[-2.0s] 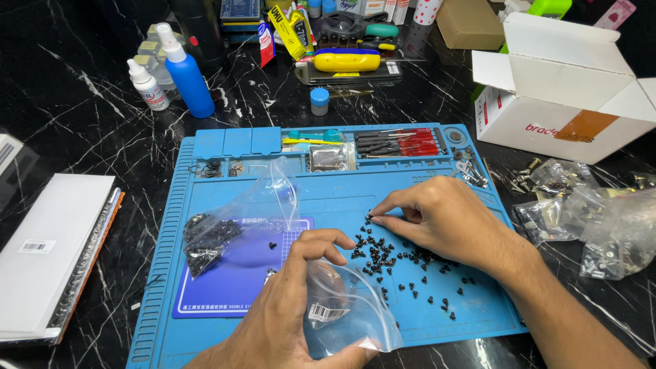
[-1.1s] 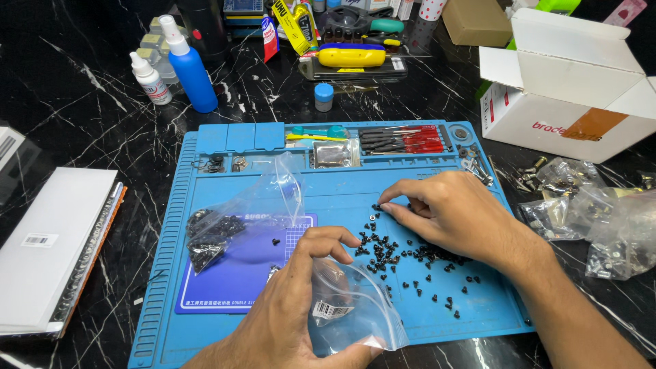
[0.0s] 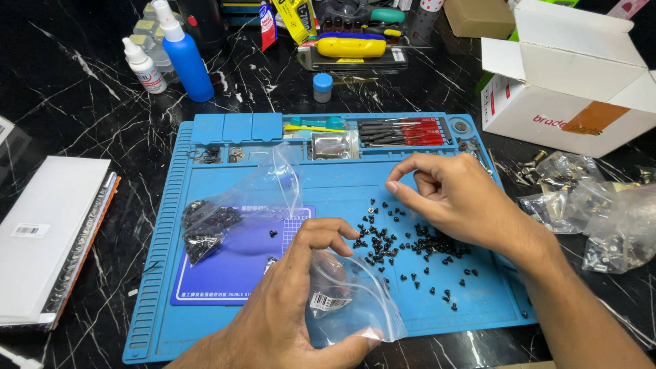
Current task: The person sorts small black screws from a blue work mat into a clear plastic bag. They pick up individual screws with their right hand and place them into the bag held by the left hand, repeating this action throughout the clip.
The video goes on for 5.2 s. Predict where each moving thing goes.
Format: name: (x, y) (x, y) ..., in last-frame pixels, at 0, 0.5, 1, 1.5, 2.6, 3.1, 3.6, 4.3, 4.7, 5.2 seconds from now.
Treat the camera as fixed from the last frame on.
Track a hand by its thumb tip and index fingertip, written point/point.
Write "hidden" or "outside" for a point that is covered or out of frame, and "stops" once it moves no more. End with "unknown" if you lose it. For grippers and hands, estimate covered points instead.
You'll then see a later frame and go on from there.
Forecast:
small black screw: hidden hidden (385, 215) (376, 256) hidden hidden hidden hidden hidden hidden
small black screw: hidden hidden hidden hidden (385, 205) (380, 213) (390, 241) hidden hidden hidden
right hand: (393, 187)/(394, 192) (392, 195)/(394, 196) (390, 210)/(386, 223) (382, 253)/(375, 257) (388, 210)/(382, 203) (386, 218)/(377, 213) (393, 244)/(385, 235) (402, 195)/(399, 195) (414, 197)/(409, 194) (414, 204)/(406, 201)

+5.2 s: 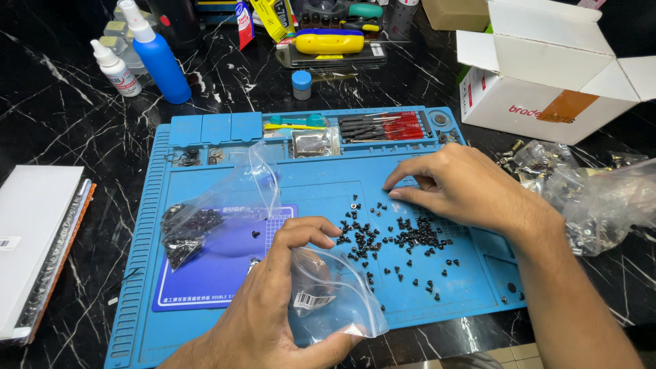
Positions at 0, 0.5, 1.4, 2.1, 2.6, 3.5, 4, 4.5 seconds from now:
clear zip bag with barcode label: (334, 297) (334, 297) (330, 301) (330, 302) (330, 303) (333, 304) (338, 314) (337, 315)
small black screw: hidden hidden hidden hidden hidden (391, 307) (392, 292) hidden
left hand: (353, 336)/(330, 245) (355, 333)/(331, 245) (333, 329)/(308, 289) (328, 330)/(313, 288) (330, 331)/(315, 289) (332, 328)/(316, 289) (334, 342)/(325, 290) (334, 344)/(319, 288)
right hand: (395, 199)/(388, 196) (385, 200)/(381, 196) (375, 234)/(372, 230) (372, 237)/(374, 242) (393, 236)/(391, 245) (396, 315)/(388, 308) (400, 298)/(392, 294) (373, 256)/(365, 249)

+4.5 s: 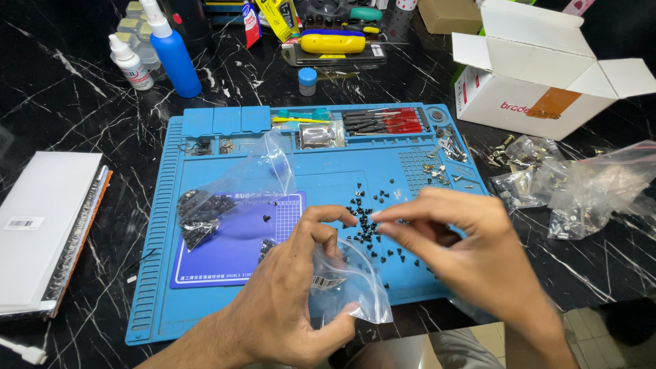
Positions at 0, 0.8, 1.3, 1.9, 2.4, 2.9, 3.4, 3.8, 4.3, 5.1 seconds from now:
small silver-headed screw: hidden hidden hidden (362, 213) (363, 210) (375, 212) (372, 214) (383, 234) (292, 166) (278, 159)
right hand: (381, 231)/(374, 224) (367, 214)/(370, 214) (364, 217)/(364, 213) (367, 220)/(369, 220) (372, 212)/(368, 208) (378, 222)/(373, 202) (372, 226)/(373, 206) (385, 237)/(384, 214) (299, 171)/(298, 165) (280, 165)/(280, 163)

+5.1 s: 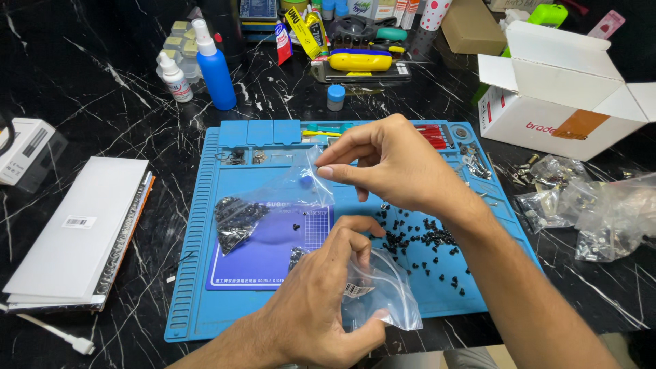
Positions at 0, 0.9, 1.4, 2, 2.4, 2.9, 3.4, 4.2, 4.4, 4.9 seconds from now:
small black screw: hidden hidden (400, 240) (423, 226) (440, 237) (417, 243) (413, 241) (412, 242) (412, 240) (423, 235)
left hand: (380, 320)/(360, 271) (380, 317)/(363, 270) (381, 315)/(370, 267) (382, 317)/(370, 262) (382, 317)/(369, 265) stops
right hand: (318, 175)/(316, 174) (403, 227)/(401, 227) (402, 243)/(409, 243) (424, 226)/(428, 239) (444, 233)/(443, 242) (420, 245)/(420, 253) (414, 247)/(415, 254) (411, 244)/(412, 257) (412, 242)/(412, 256) (424, 236)/(424, 248)

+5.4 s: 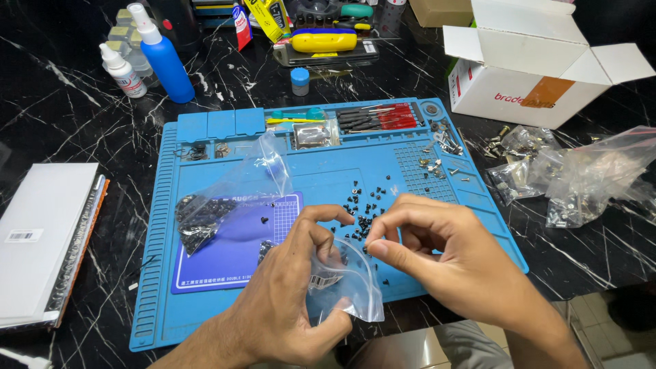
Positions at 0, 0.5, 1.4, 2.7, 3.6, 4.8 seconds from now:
clear zip bag with barcode label: (343, 281) (341, 278) (339, 269) (353, 266) stops
small black screw: hidden hidden hidden hidden (378, 232) (399, 205)
left hand: (339, 305)/(331, 262) (337, 300)/(327, 258) (334, 288)/(325, 251) (360, 271)/(330, 220) (384, 302)/(334, 232) (384, 296)/(338, 235)
right hand: (370, 246)/(366, 252) (383, 232)/(380, 233) (383, 215)/(371, 209) (387, 225)/(387, 232) (382, 237)/(377, 240) (399, 205)/(396, 205)

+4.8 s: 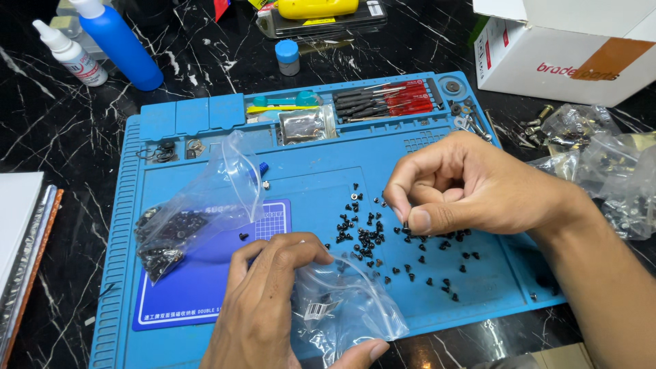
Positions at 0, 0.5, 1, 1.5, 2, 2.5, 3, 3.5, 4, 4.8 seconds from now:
clear zip bag with barcode label: (344, 310) (344, 309) (345, 309) (344, 307) (343, 305) (343, 304) (338, 298) (338, 287) (298, 276) (313, 274)
small black screw: (406, 225) (397, 236) hidden hidden hidden hidden hidden hidden hidden hidden
small black screw: hidden hidden hidden hidden (372, 240) (394, 227) (354, 269) hidden hidden hidden
left hand: (385, 347)/(327, 263) (386, 348)/(327, 262) (386, 349)/(327, 262) (379, 343)/(329, 264) (373, 338)/(329, 263) (332, 354)/(328, 262) (345, 308)/(313, 275) (298, 273)/(298, 299) (308, 280)/(265, 276) (326, 262)/(311, 246)
right hand: (407, 228)/(403, 224) (401, 240)/(407, 243) (383, 249)/(376, 244) (385, 242)/(381, 243) (378, 241)/(374, 243) (390, 224)/(395, 232) (356, 266)/(363, 268) (361, 218)/(365, 222) stops

